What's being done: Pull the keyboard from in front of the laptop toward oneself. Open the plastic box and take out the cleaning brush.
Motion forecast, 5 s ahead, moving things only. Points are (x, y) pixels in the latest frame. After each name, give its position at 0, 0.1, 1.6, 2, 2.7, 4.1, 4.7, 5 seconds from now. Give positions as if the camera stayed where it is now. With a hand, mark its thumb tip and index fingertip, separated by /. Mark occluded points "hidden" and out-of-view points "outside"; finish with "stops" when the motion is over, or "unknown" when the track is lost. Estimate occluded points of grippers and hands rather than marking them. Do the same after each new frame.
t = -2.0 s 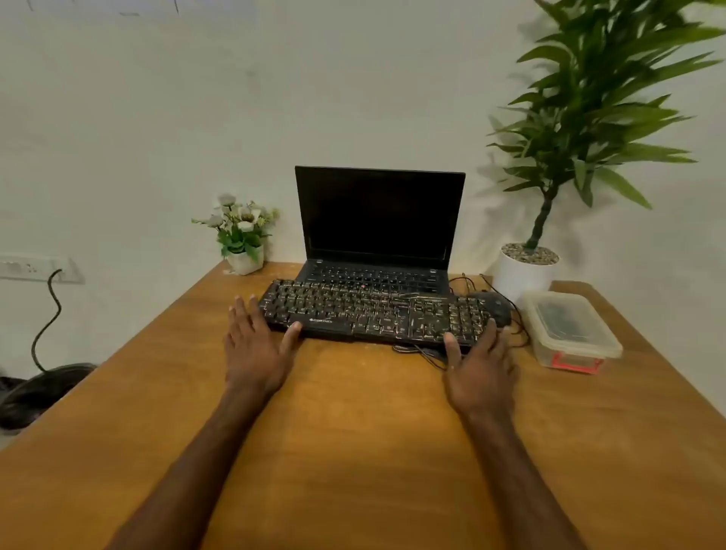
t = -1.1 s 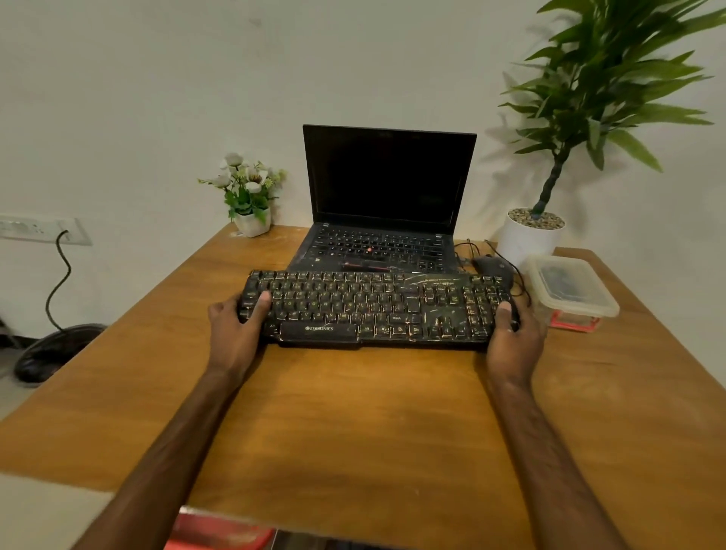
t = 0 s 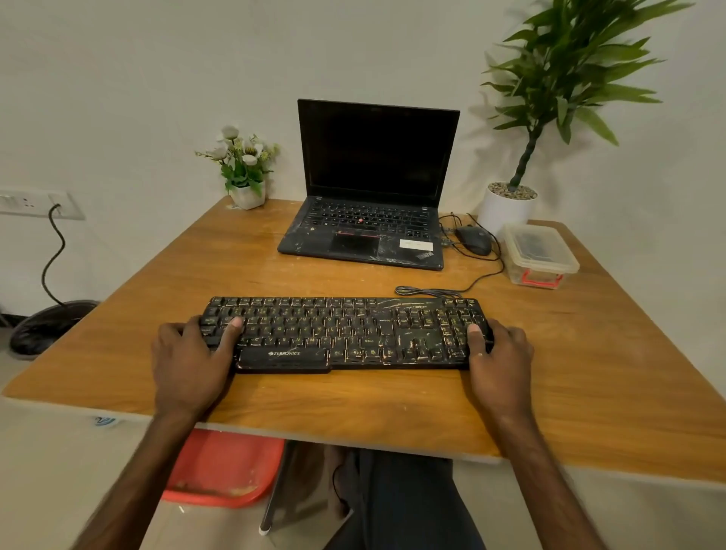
black external keyboard: (344, 333) (344, 335) (313, 344) stops
clear plastic box with red latches: (535, 263) (535, 263) (540, 258) (557, 311) (556, 342) (575, 343) (561, 346) (561, 346)
clear plastic box lid: (539, 246) (539, 246) (543, 245) (560, 299) (565, 323) (627, 353) (640, 356) (640, 356)
left hand: (237, 316)/(203, 325) (234, 317)/(202, 323) (526, 281)/(522, 243) (556, 344)/(539, 297) (529, 398)/(499, 359) (580, 390)/(509, 309) (535, 354)/(508, 304) (524, 345)/(513, 309)
right hand: (477, 326)/(487, 317) (479, 327)/(487, 319) (569, 256)/(580, 250) (597, 320)/(601, 304) (533, 370)/(538, 315) (693, 369)/(684, 374) (575, 328)/(567, 327) (546, 305)/(563, 308)

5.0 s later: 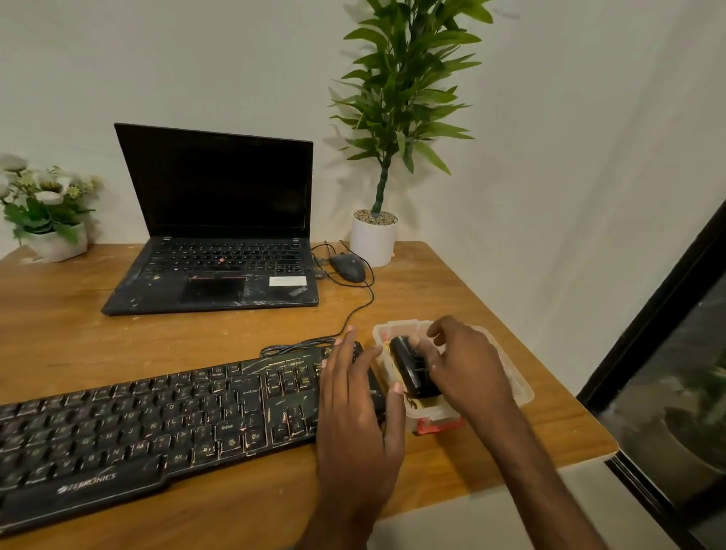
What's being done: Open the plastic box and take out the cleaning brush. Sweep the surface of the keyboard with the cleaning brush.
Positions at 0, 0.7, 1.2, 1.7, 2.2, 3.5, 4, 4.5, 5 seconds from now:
black external keyboard: (159, 429) (159, 429) (159, 429) (159, 429) (159, 429) (159, 429) (159, 429) (142, 431) (122, 434)
black cleaning brush: (413, 366) (405, 346) (332, 435) (352, 428) (354, 418) (351, 419) (386, 372) (385, 376) (349, 409)
left hand: (395, 382)/(380, 343) (337, 389)/(336, 370) (343, 477)/(315, 401) (365, 479)/(335, 416) (358, 481)/(336, 417) (357, 480)/(331, 414) (321, 448)/(292, 333) (317, 461)/(301, 334) (338, 451)/(298, 333)
right hand: (412, 330)/(428, 329) (394, 339)/(395, 305) (325, 449)/(338, 400) (355, 415)/(372, 378) (353, 423)/(370, 370) (352, 418)/(370, 371) (375, 384)/(404, 322) (378, 393)/(400, 332) (348, 431)/(357, 366)

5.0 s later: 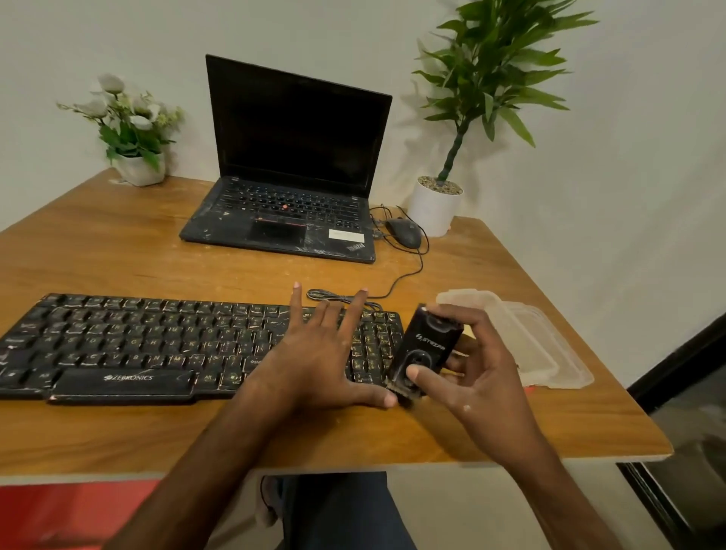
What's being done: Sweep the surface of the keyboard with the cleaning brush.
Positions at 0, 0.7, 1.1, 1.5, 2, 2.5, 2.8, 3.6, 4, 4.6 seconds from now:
black external keyboard: (195, 346) (191, 337) (188, 338) (188, 337) (189, 338) (189, 339) (190, 339) (187, 340) (186, 338) (181, 340)
black cleaning brush: (422, 354) (415, 384) (401, 386) (402, 385) (404, 397) (423, 346) (416, 344) (391, 363) (390, 354) (389, 304)
left hand: (394, 395)/(366, 282) (371, 401)/(353, 286) (366, 402)/(353, 290) (367, 409)/(359, 288) (358, 410)/(358, 292) (384, 402)/(360, 297) (387, 402)/(361, 292) (387, 412)/(357, 300) (381, 417)/(353, 305) (372, 419)/(348, 305)
right hand: (411, 376)/(432, 317) (405, 414)/(424, 359) (393, 410)/(409, 356) (391, 414)/(403, 356) (398, 420)/(404, 370) (418, 355)/(441, 302) (409, 361)/(438, 309) (388, 385)/(401, 324) (385, 377)/(399, 319) (376, 321)/(398, 273)

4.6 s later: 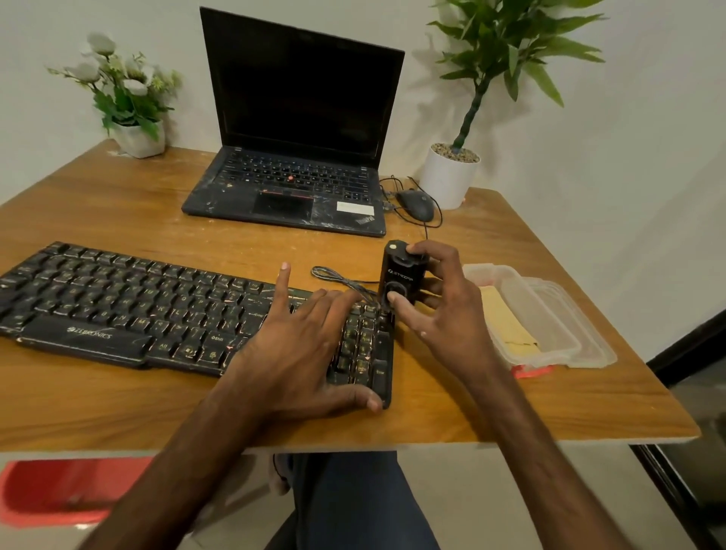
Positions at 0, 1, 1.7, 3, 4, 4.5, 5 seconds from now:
black cleaning brush: (402, 279) (404, 281) (400, 282) (395, 295) (397, 304) (398, 293) (407, 306)
right hand: (387, 297)/(412, 245) (396, 304)/(406, 255) (395, 308)/(399, 256) (383, 310)/(412, 266) (385, 328)/(407, 277) (385, 313)/(415, 266) (397, 324)/(427, 275)

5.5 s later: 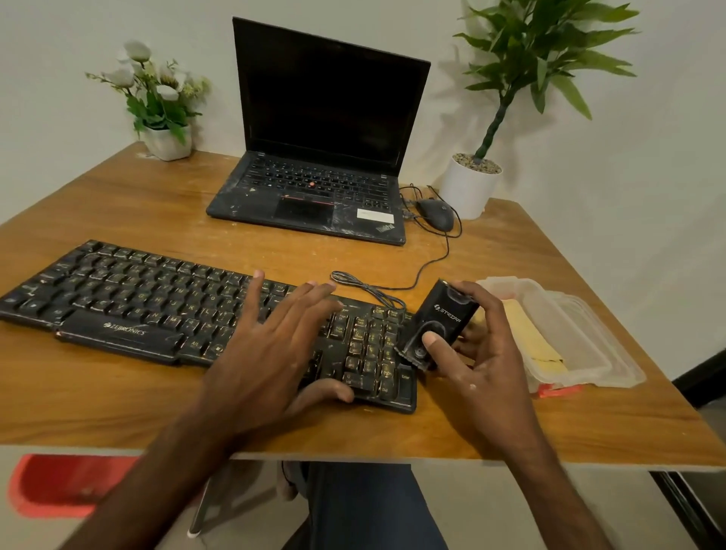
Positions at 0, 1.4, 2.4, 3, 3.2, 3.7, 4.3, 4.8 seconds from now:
black cleaning brush: (437, 324) (387, 359) (395, 352) (354, 360) (379, 370) (350, 364) (375, 358) (357, 363)
left hand: (359, 375)/(332, 305) (362, 397)/(342, 363) (361, 396)/(341, 367) (360, 399)/(344, 337) (361, 399)/(339, 356) (359, 392)/(344, 330) (357, 392)/(338, 340) (361, 387)/(341, 336)
right hand: (429, 338)/(457, 283) (386, 382)/(381, 319) (389, 376)/(383, 312) (354, 385)/(345, 322) (375, 395)/(364, 327) (348, 390)/(339, 325) (373, 380)/(350, 314) (354, 383)/(345, 317)

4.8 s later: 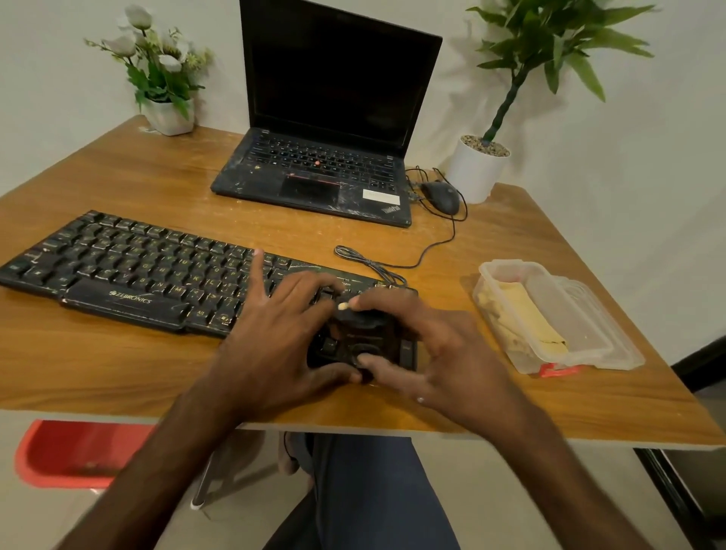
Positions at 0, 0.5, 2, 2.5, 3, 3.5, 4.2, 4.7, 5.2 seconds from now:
black cleaning brush: (368, 337) (366, 325) (416, 321) (430, 288) (415, 311) (427, 285) (420, 269) (409, 283) (412, 307)
left hand: (370, 361)/(348, 314) (370, 363)/(347, 312) (369, 368)/(340, 336) stops
right hand: (364, 357)/(357, 291) (355, 350)/(362, 286) (407, 343)/(422, 285) (416, 314)/(438, 259) (409, 334)/(424, 277) (419, 298)/(445, 247) (404, 295)/(424, 236) (400, 306)/(415, 248) (408, 332)/(407, 271)

